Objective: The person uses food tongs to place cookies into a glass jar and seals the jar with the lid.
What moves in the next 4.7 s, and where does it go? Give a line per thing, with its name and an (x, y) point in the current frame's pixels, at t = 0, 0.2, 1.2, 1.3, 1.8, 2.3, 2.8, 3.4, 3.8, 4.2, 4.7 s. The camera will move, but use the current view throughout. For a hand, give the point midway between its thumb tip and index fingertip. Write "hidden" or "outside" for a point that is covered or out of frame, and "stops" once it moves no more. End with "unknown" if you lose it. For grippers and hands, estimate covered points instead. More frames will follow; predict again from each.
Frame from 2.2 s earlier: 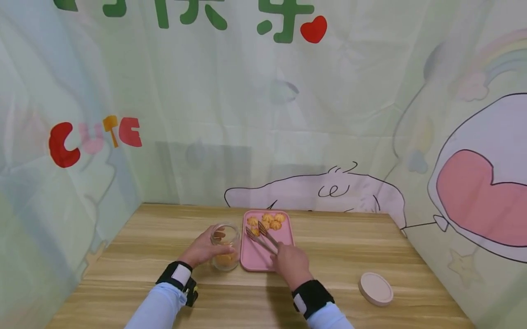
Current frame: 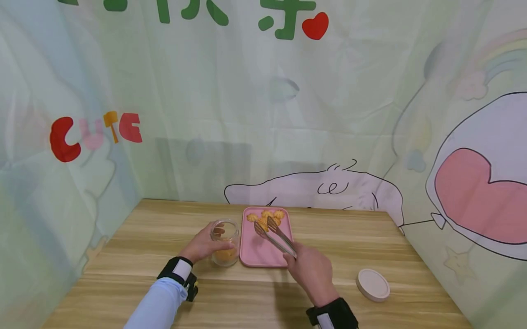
metal food tongs: (277, 238) (277, 235) (258, 225) (256, 225) (248, 227) (240, 232) (242, 232) (255, 224) (265, 220) (275, 221) (287, 225)
golden swirl cookie: (263, 225) (263, 222) (240, 209) (238, 209) (230, 213) (222, 219) hidden hidden hidden hidden hidden
right hand: (294, 250) (293, 247) (276, 236) (274, 237) (268, 238) (261, 243) (262, 243) (274, 235) (283, 231) (293, 232) (303, 240)

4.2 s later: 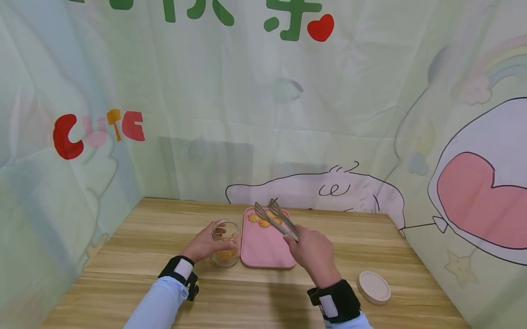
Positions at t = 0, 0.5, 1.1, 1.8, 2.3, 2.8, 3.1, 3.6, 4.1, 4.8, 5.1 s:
metal food tongs: (278, 222) (289, 226) (290, 228) (287, 229) (286, 232) (286, 244) (286, 247) (285, 250) (285, 245) (285, 237) (283, 233)
golden swirl cookie: (277, 222) (277, 222) (277, 222) (277, 222) (276, 223) (276, 232) (276, 235) (274, 239) (274, 232) (273, 222) (270, 216)
right hand: (296, 233) (305, 241) (305, 242) (301, 244) (300, 248) (301, 257) (302, 258) (301, 261) (301, 256) (302, 249) (301, 245)

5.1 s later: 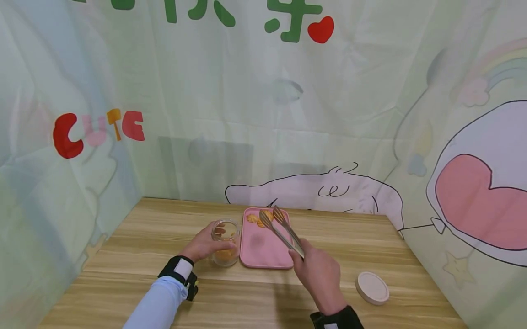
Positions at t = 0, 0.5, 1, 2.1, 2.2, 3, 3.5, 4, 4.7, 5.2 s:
metal food tongs: (282, 233) (276, 226) (262, 229) (242, 236) (243, 235) (256, 228) (268, 225) (277, 228) (275, 228) (273, 229)
golden swirl cookie: (269, 217) (260, 208) (245, 210) (224, 224) (221, 232) stops
right hand: (300, 245) (292, 239) (281, 240) (263, 248) (264, 247) (275, 242) (287, 236) (294, 241) (291, 245) (288, 245)

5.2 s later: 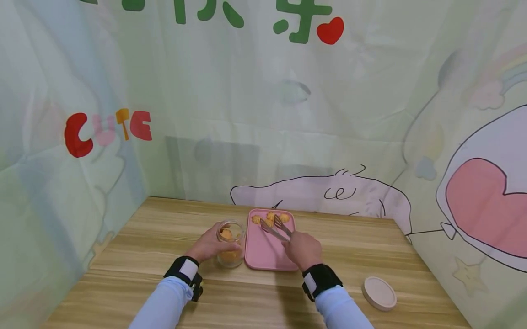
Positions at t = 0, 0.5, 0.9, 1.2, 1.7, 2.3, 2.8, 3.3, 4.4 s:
metal food tongs: (278, 230) (277, 231) (278, 230) (279, 230) (279, 232) (281, 221) (274, 215) (259, 224) (269, 216)
golden swirl cookie: (269, 223) (270, 222) (270, 222) (271, 222) (271, 222) (271, 210) (259, 203) (241, 211) (226, 232)
right hand: (293, 247) (292, 247) (292, 247) (293, 247) (294, 249) (297, 233) (290, 228) (279, 238) (288, 230)

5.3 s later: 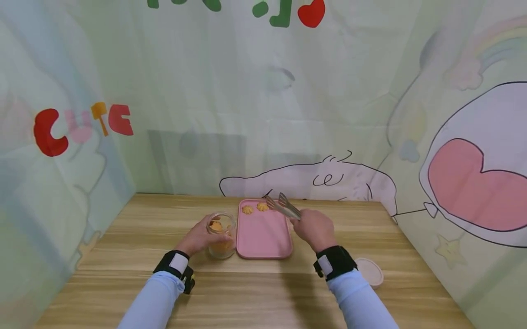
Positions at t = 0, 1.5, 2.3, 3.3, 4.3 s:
metal food tongs: (285, 207) (282, 211) (282, 214) (280, 219) (259, 207)
golden swirl cookie: (274, 206) (274, 206) (275, 209) (269, 210) (242, 195)
right hand: (302, 223) (297, 223) (297, 228) (297, 233) (278, 220)

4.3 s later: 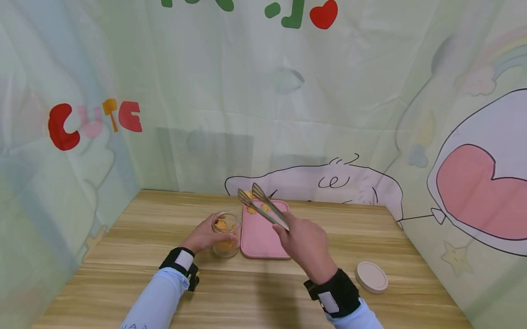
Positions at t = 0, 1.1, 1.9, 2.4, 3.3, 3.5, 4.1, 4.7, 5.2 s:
metal food tongs: (266, 207) (247, 224) (269, 210) (277, 209) (280, 213) (278, 213) (275, 211) (277, 214) (278, 218)
golden swirl cookie: (249, 195) (225, 224) stops
right hand: (284, 221) (268, 234) (287, 223) (294, 225) (296, 228) (294, 228) (290, 225) (293, 227) (294, 232)

